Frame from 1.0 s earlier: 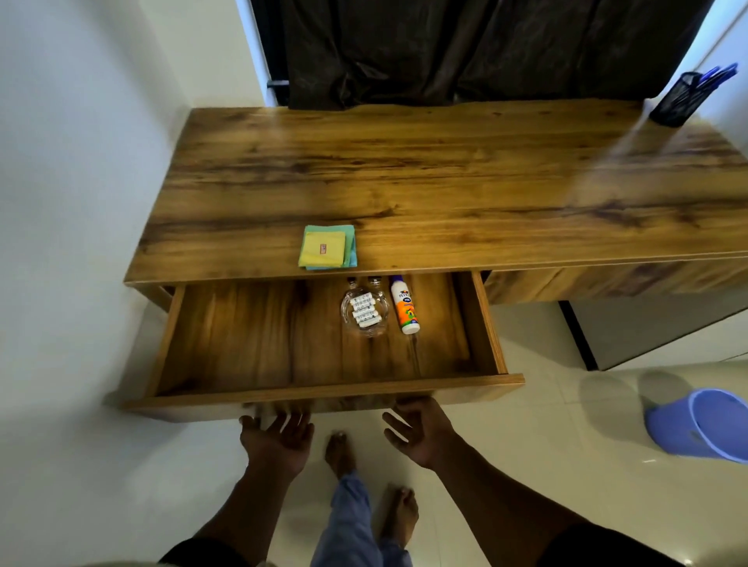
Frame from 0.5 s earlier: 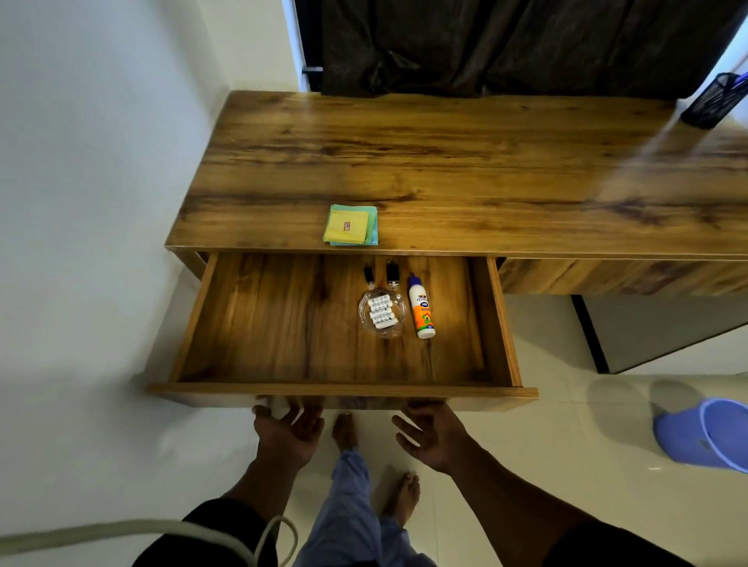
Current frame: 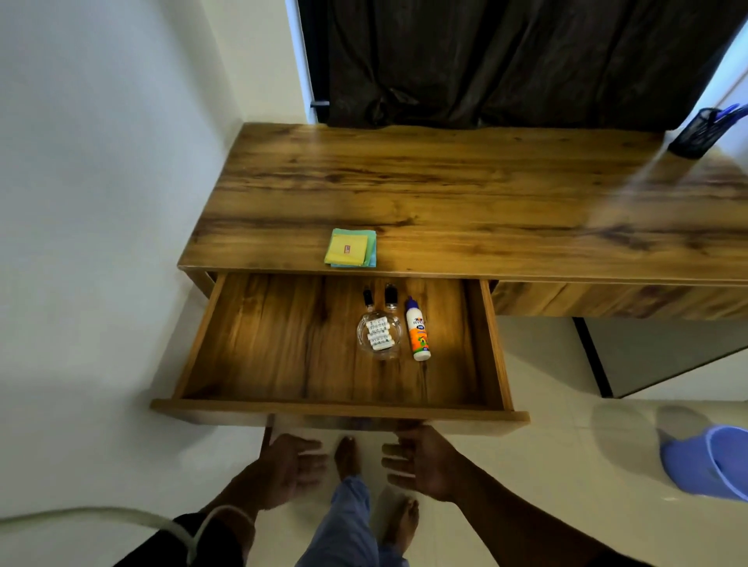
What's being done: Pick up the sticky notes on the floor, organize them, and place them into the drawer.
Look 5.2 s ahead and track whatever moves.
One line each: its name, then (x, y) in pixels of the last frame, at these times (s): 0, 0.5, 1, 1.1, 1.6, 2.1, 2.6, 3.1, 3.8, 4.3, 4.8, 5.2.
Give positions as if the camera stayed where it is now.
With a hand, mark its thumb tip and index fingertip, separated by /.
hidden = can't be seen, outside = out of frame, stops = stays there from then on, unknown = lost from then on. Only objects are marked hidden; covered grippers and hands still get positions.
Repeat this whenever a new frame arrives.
stack of yellow and green sticky notes: (351, 249) (351, 249) (351, 246) (350, 248) (354, 251) (345, 258) (329, 320) (321, 369) stops
left hand: (314, 447)/(323, 455) (331, 350)/(338, 366) (333, 250)/(317, 246) (334, 247)/(321, 249) (343, 248)/(329, 245) (335, 262)/(321, 262) (317, 324)/(312, 325) (311, 374)/(295, 363) (310, 372)/(302, 361) (324, 377)/(300, 346) (327, 383)/(319, 346) (315, 386)/(317, 337)
right hand: (396, 435)/(387, 439) (349, 364)/(346, 376) (366, 251)/(380, 250) (358, 243)/(373, 245) (354, 248)/(375, 228) (352, 263)/(365, 248) (338, 326)/(351, 310) (342, 366)/(347, 354) (340, 376)/(349, 354) (343, 374)/(353, 348) (326, 375)/(336, 353) (323, 367)/(340, 333)

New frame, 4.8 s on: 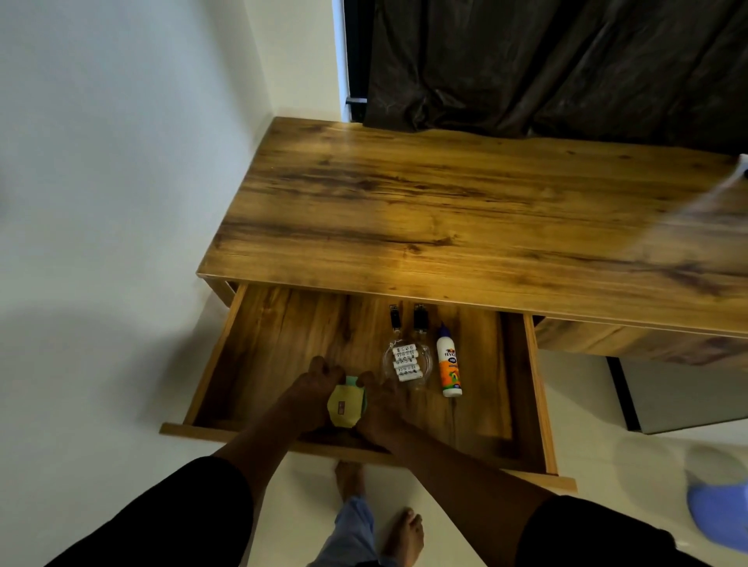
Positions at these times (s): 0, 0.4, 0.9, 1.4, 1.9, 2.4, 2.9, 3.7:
wooden desk drawer: (374, 379) (374, 379) (374, 379) (374, 379) (368, 377) (370, 356) (373, 335) (371, 320)
left hand: (349, 418)/(342, 374) (335, 419)/(340, 362) (337, 410)/(341, 370) (358, 464)/(358, 391) (363, 469)/(357, 366) (365, 422)/(363, 320) (371, 352)/(382, 271) (374, 303)/(383, 260)
right hand: (348, 410)/(360, 384) (346, 400)/(365, 361) (359, 404)/(365, 364) (367, 458)/(376, 411) (379, 471)/(398, 377) (404, 401)/(407, 328) (397, 353)/(414, 276) (398, 309)/(418, 274)

